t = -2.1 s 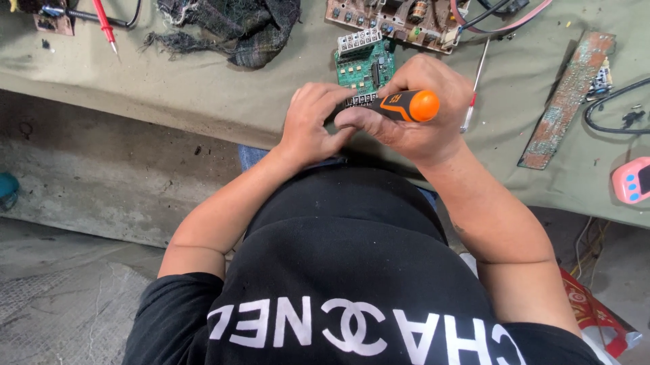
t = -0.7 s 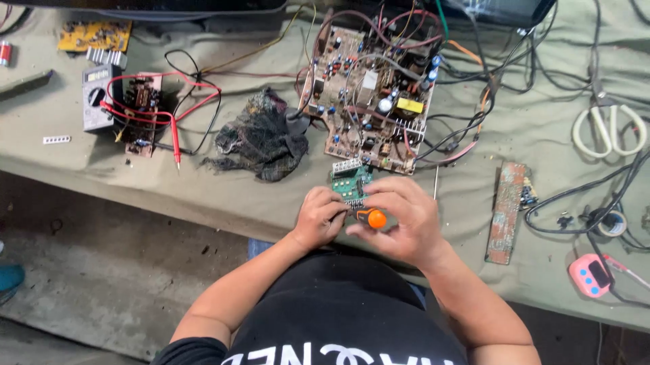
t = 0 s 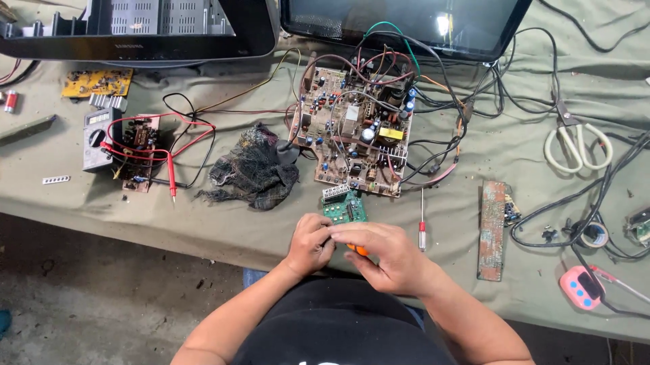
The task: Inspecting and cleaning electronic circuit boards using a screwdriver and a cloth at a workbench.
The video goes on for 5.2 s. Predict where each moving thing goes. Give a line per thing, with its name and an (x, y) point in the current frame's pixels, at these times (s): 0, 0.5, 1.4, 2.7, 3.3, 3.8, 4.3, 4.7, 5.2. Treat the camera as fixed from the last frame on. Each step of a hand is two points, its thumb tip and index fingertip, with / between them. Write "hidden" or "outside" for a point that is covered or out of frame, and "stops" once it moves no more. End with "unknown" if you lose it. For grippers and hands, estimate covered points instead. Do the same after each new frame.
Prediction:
orange and black screwdriver: (355, 248) (354, 244) (343, 248) (358, 244) (361, 224) (362, 221) (355, 224) (353, 224) (350, 230)
left hand: (335, 231)/(335, 233) (335, 234)/(336, 234) (333, 235)/(335, 231) (336, 235)/(337, 230) (342, 229)/(342, 230) (346, 234)/(342, 224) (350, 230)/(349, 217) (355, 232)/(351, 216) (353, 238)/(353, 215)
right hand: (344, 252)/(333, 237) (337, 245)/(329, 239) (345, 248)/(329, 240) (353, 247)/(336, 236) (347, 242)/(349, 213) (343, 228)/(351, 209) (325, 238)/(355, 216) (342, 229)/(344, 210) (341, 238)/(351, 217)

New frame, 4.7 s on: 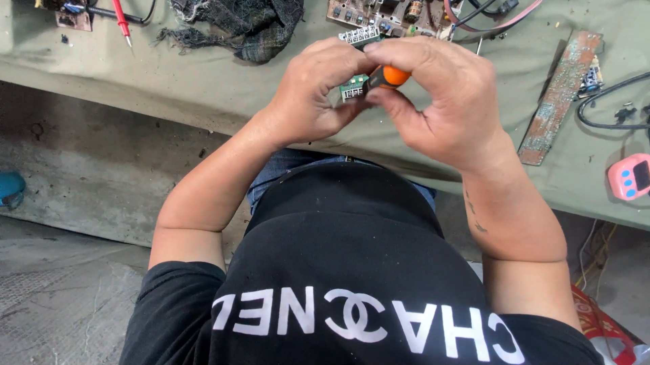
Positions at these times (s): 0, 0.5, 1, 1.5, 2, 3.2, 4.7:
orange and black screwdriver: (386, 77) (380, 87) (379, 85) (377, 95) (410, 94) (407, 105) (421, 111)
left hand: (382, 94)/(380, 67) (379, 102)/(382, 67) (370, 101)/(375, 74) (363, 104)/(379, 77) (348, 111)/(346, 86) (352, 105)/(347, 88) (352, 105)/(348, 89)
right hand: (367, 85)/(374, 51) (363, 100)/(384, 65) (371, 113)/(378, 52) (367, 99)/(366, 77) (405, 104)/(410, 79) (398, 113)/(403, 93) (395, 124)/(404, 128)

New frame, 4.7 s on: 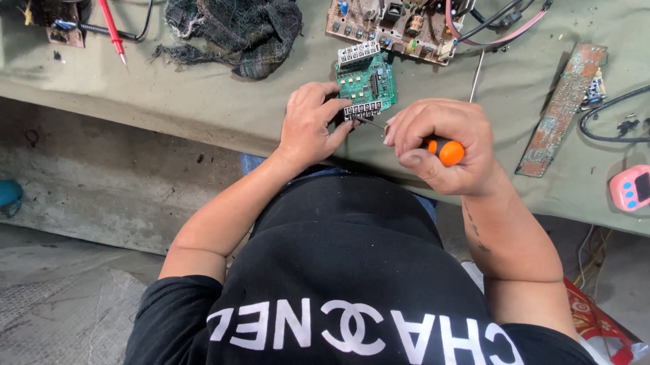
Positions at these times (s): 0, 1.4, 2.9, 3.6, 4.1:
orange and black screwdriver: (425, 144) (434, 144) (395, 126) (376, 147) (382, 127)
left hand: (353, 120)/(348, 105) (353, 119)/(348, 104) (349, 120)/(349, 104) (351, 127)/(347, 127) (342, 126)/(341, 102)
right hand: (398, 158)/(407, 158) (408, 147)/(416, 158) (391, 133)/(363, 131) (353, 154)/(339, 143) (347, 137)/(346, 152)

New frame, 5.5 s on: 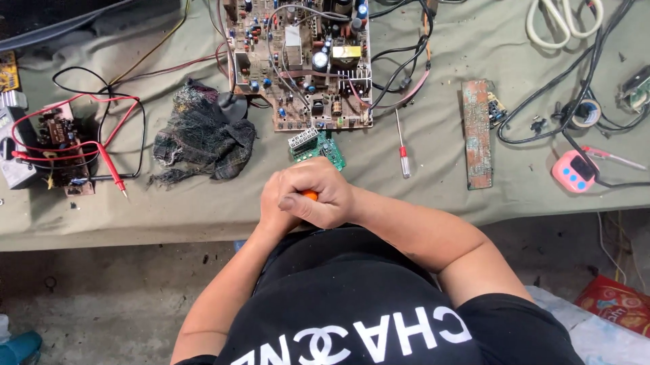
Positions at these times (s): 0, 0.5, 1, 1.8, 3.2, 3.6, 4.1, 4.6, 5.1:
orange and black screwdriver: (309, 196) (304, 211) (484, 89) (426, 109) (346, 207) (385, 192) (342, 188) (333, 186) (332, 185)
left hand: (308, 184)/(302, 183) (314, 198)/(302, 180) (318, 186)/(311, 174) (317, 187)/(311, 173) (320, 208)/(319, 203) (309, 195)/(309, 195) stops
right hand: (282, 195)/(292, 209) (276, 212)/(285, 222) (458, 76)/(459, 73) (415, 110)/(418, 106) (327, 205)/(325, 200) (443, 170)/(437, 167) (376, 163)/(371, 163) (364, 159)/(358, 162) (360, 160)/(355, 161)

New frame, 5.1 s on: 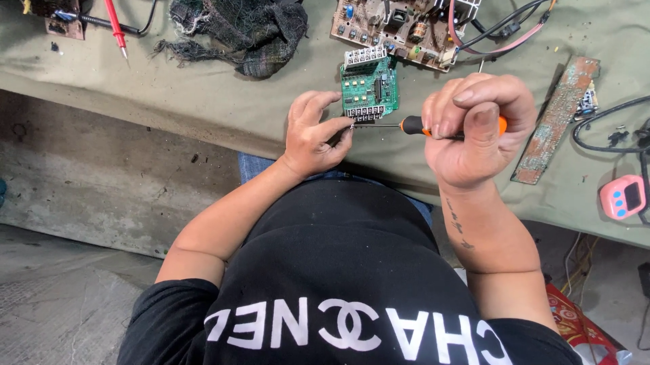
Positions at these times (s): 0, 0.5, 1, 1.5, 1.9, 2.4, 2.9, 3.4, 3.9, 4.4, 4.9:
orange and black screwdriver: (420, 126) (426, 119) (424, 119) (427, 112) (428, 114) (424, 117) (413, 139) (417, 138) (421, 136) (425, 134) (416, 141)
right hand: (485, 105)/(465, 104) (500, 83)/(479, 85) (493, 87)/(475, 88) (499, 77)/(494, 73) (499, 80)/(496, 74) (486, 85)/(480, 77) (465, 142)/(461, 136) (481, 148)/(452, 149) (491, 136)/(460, 142) (501, 132)/(467, 139) (484, 155)/(450, 157)

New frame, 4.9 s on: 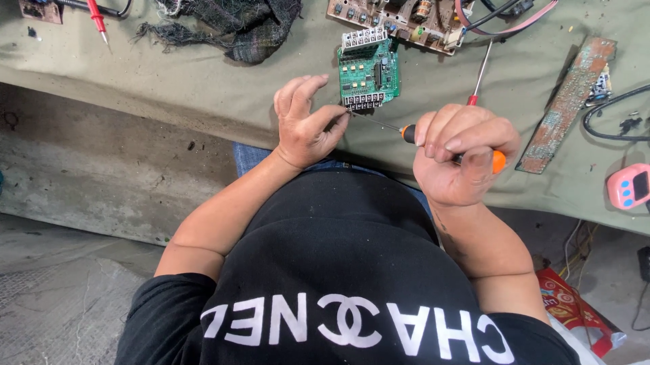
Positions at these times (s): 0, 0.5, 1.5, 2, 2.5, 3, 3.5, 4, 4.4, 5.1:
orange and black screwdriver: (417, 135) (412, 132) (396, 140) (396, 134) (403, 127) (406, 126) (404, 128) (409, 122) (413, 120) (422, 118)
right hand: (490, 151)/(454, 152) (484, 149)/(447, 150) (419, 163)/(409, 165) (422, 156)/(410, 158) (447, 139)/(431, 143) (453, 137)/(434, 141) (449, 143)/(431, 145) (461, 128)/(440, 133) (469, 128)/(444, 132) (487, 120)/(458, 126)

